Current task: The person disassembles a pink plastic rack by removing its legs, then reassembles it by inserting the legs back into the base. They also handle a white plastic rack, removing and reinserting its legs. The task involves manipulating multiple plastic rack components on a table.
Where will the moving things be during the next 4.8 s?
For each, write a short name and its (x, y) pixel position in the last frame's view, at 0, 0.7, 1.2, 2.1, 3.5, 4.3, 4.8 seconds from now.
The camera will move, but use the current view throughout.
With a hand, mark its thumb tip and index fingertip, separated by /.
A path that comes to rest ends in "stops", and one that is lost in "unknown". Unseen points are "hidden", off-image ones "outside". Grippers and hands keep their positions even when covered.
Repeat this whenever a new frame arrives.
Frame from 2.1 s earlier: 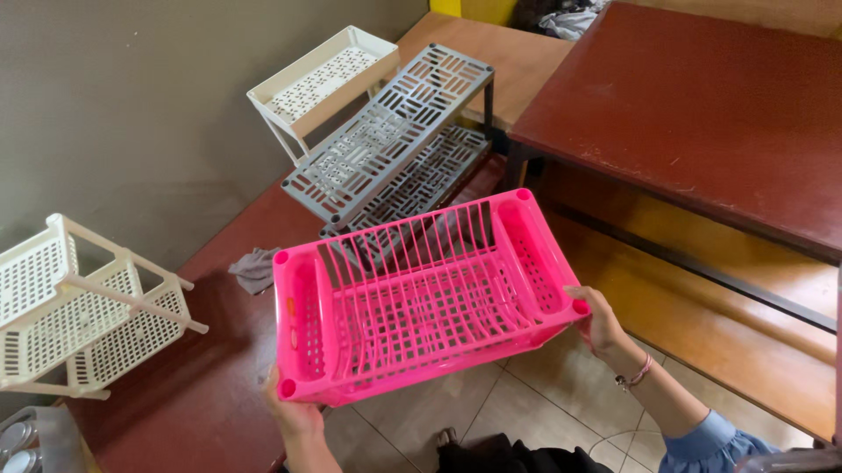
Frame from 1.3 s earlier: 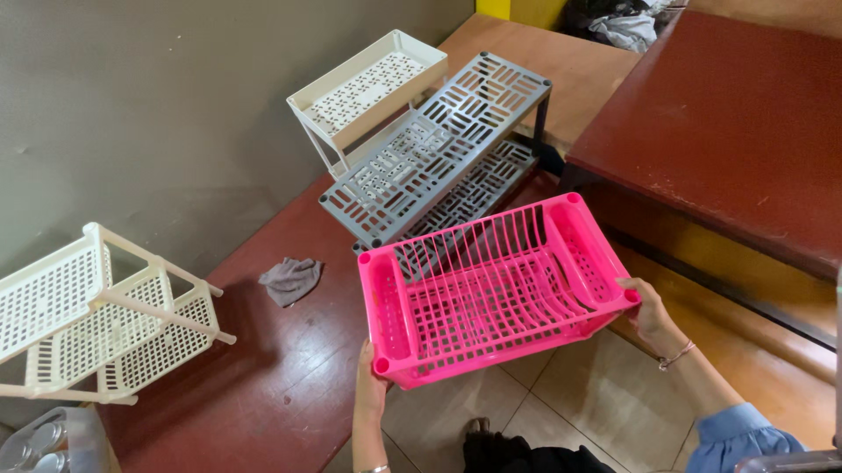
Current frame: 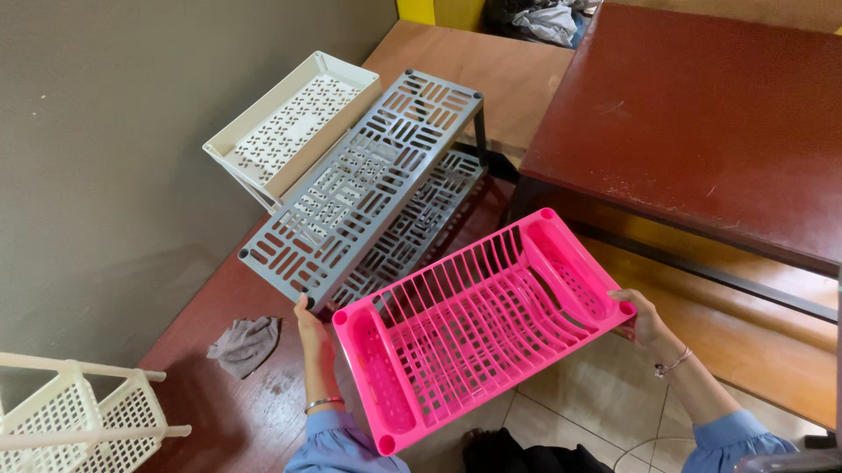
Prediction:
pink slatted dish rack tray: (476, 326) (476, 324) (475, 326) (479, 321) (475, 294) (470, 291) (490, 291)
pink lattice base basket: (463, 344) (464, 345) (462, 344) (466, 340) (475, 355) (469, 350) (481, 351)
pink tube leg: hidden hidden hidden hidden (588, 318) (590, 319) (604, 328)
left hand: (301, 296)/(319, 298) (303, 295)/(322, 299) (292, 299)/(308, 300) (316, 314)/(331, 304) (405, 398)/(371, 375) (358, 388)/(370, 372) (361, 394)/(377, 361)
right hand: (619, 292)/(608, 302) (619, 287)/(607, 291) (619, 286)/(608, 290) (621, 285)/(611, 290) (596, 254)/(591, 267) (596, 252)/(581, 260) (616, 261)/(602, 264)

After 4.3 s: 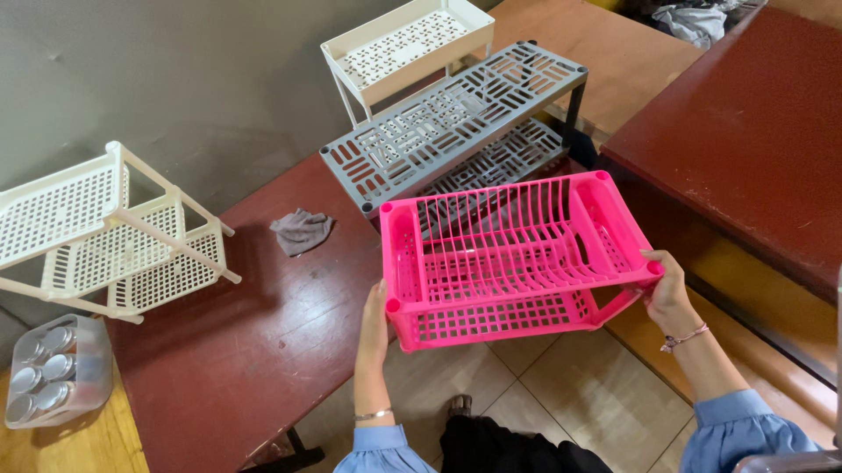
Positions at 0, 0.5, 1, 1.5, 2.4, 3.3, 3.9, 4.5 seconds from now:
pink slatted dish rack tray: (510, 242) (529, 248) (463, 267) (423, 268) (423, 267) (436, 273) (434, 269) (410, 279)
pink lattice base basket: (489, 294) (499, 300) (453, 306) (411, 297) (408, 291) (413, 296) (412, 292) (395, 297)
pink tube leg: (618, 305) (629, 317) (575, 324) hidden hidden hidden hidden hidden
left hand: (382, 285)/(395, 280) (383, 288)/(405, 270) (325, 281)/(344, 280) (293, 257)/(312, 270) (325, 244)/(327, 229) (328, 247)/(330, 232) (314, 235)/(330, 232) (299, 233)/(311, 227)
right hand: (650, 250)/(632, 255) (668, 266)/(652, 267) (609, 284)/(592, 283) (553, 296)/(542, 297) (497, 233)/(515, 187) (429, 192)/(443, 208) (401, 216)/(420, 206) (380, 219)/(400, 214)

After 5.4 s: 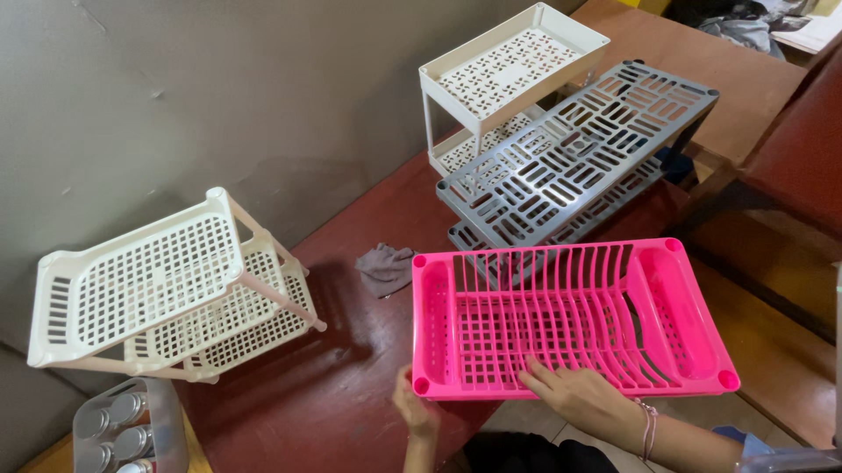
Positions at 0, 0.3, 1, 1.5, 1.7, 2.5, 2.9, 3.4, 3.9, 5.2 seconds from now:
pink slatted dish rack tray: (563, 319) (566, 320) (557, 322) (607, 313) (620, 302) (767, 273) outside outside outside outside
left hand: (402, 380)/(424, 363) (400, 357)/(425, 354) (398, 338)/(395, 333) (390, 343)/(379, 323) (439, 320)/(415, 294) (600, 283)/(595, 242) (729, 228)/(726, 192) outside/(840, 180) outside (794, 237)/(835, 205)
right hand: (556, 394)/(529, 371) (547, 393)/(518, 373) (531, 391)/(507, 363) (576, 391)/(551, 359) (598, 383)/(568, 357) outside outside outside outside outside

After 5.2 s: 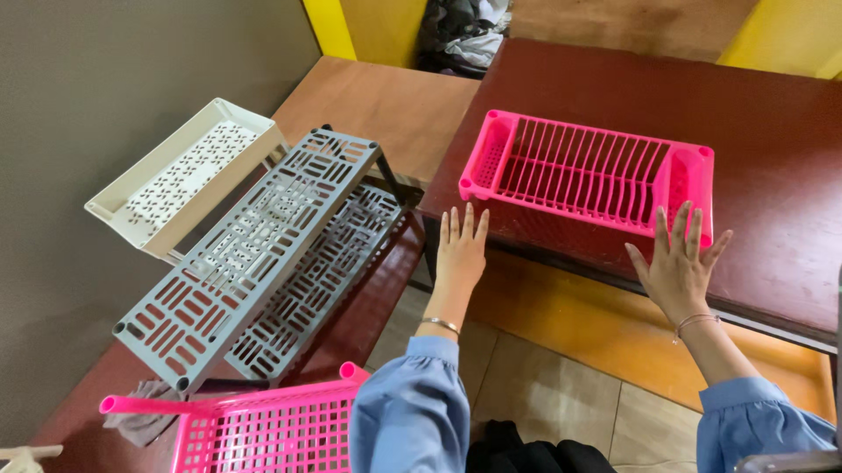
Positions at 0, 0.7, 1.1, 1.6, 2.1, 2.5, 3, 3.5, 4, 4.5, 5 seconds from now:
pink lattice base basket: (276, 434) (259, 461) (293, 450) stops
pink tube leg: (355, 374) (358, 373) (375, 364) (364, 371) (366, 370) (379, 370) (364, 374) (357, 374) (365, 373) (340, 377) (354, 371)
left hand: (476, 244)/(485, 210) (315, 385)/(307, 354) (331, 384)/(327, 370) (335, 384)/(335, 377) (335, 391)/(334, 377) (329, 387)/(335, 376) (354, 392)/(341, 369) (352, 392)/(341, 374) stops
right hand: (626, 251)/(660, 208) (388, 391)/(392, 333) (365, 358)/(381, 363) (359, 376)/(362, 377) (359, 373)/(363, 365) (380, 379)/(387, 366) (366, 372)/(387, 371) (363, 375)/(374, 360) (368, 356)/(380, 373) (347, 379)/(348, 360) (355, 364)/(373, 360)

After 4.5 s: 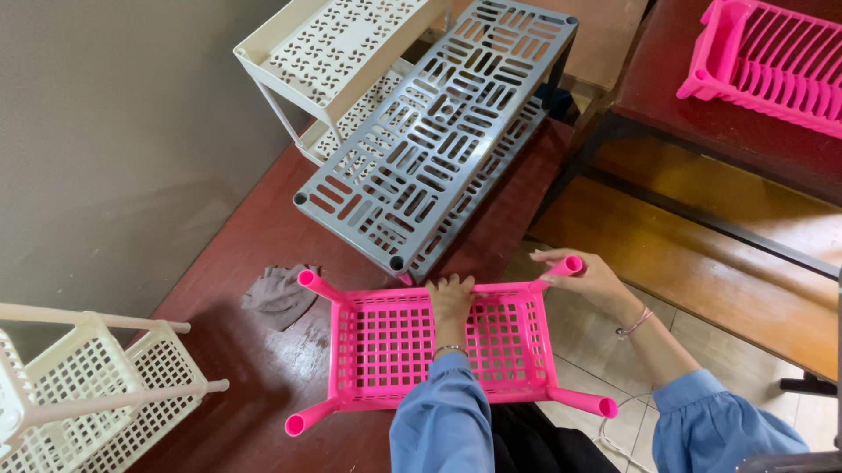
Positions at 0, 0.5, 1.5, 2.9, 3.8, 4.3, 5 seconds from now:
pink tube leg: (559, 272) (557, 270) (523, 328) (514, 346) stops
pink tube leg: (583, 401) (583, 401) (579, 404) (581, 379) (602, 356) (598, 345) (516, 345)
pink tube leg: (311, 417) (308, 412) (307, 417) (312, 406) (325, 425) (326, 419) (339, 418)
left hand: (483, 296)/(468, 282) (484, 297)/(468, 283) (484, 297)/(468, 287) (500, 330)/(464, 296) (487, 359)/(460, 323) (486, 359)/(461, 321) (476, 354)/(463, 320)
right hand: (549, 277)/(542, 259) (542, 264)/(557, 263) (523, 295)/(531, 283) (569, 394)/(566, 375) (590, 335)/(586, 351) (582, 331)/(585, 340) (512, 341)/(520, 317)

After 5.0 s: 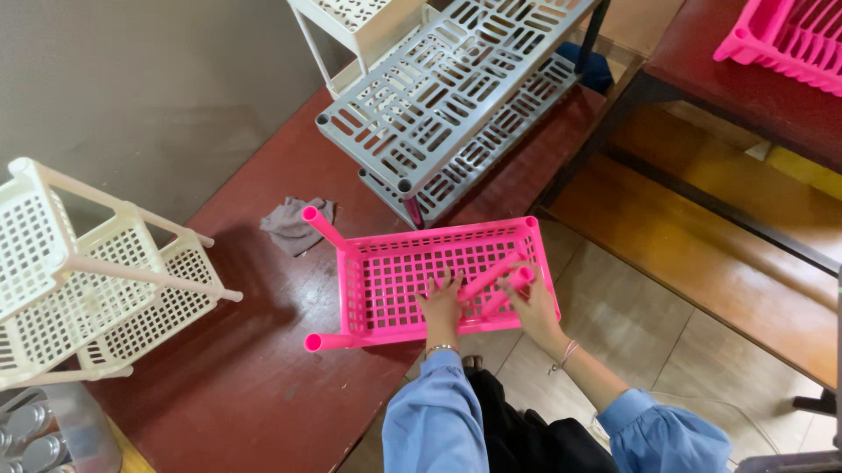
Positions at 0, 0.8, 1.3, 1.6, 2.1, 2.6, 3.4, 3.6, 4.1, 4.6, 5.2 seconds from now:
pink lattice base basket: (442, 282) (447, 281) (458, 275) (479, 274) (480, 270) (483, 272) (472, 273) (474, 271) (474, 273) stops
pink tube leg: (507, 292) (477, 316) stops
pink tube leg: (331, 342) (335, 343) (348, 328) (367, 324) (361, 334) (368, 312) (355, 320) (350, 320) (358, 315) (339, 321) (461, 280)
left hand: (469, 304)/(461, 271) (466, 289)/(455, 272) (376, 338)/(360, 316) (359, 324)/(364, 333) (361, 336)/(366, 344) (371, 336)/(318, 352) (357, 308)/(366, 314) (363, 307)/(367, 315) (369, 303)/(373, 315) (349, 304)/(345, 322) (478, 304)/(473, 266)
right hand: (502, 284)/(514, 264) (531, 279)/(544, 260) (545, 277)/(549, 274) (561, 272)/(566, 270) (573, 271)/(577, 266) (574, 274)/(577, 270) (565, 271)/(568, 270) (564, 269)/(568, 267) (561, 274)/(565, 273) stops

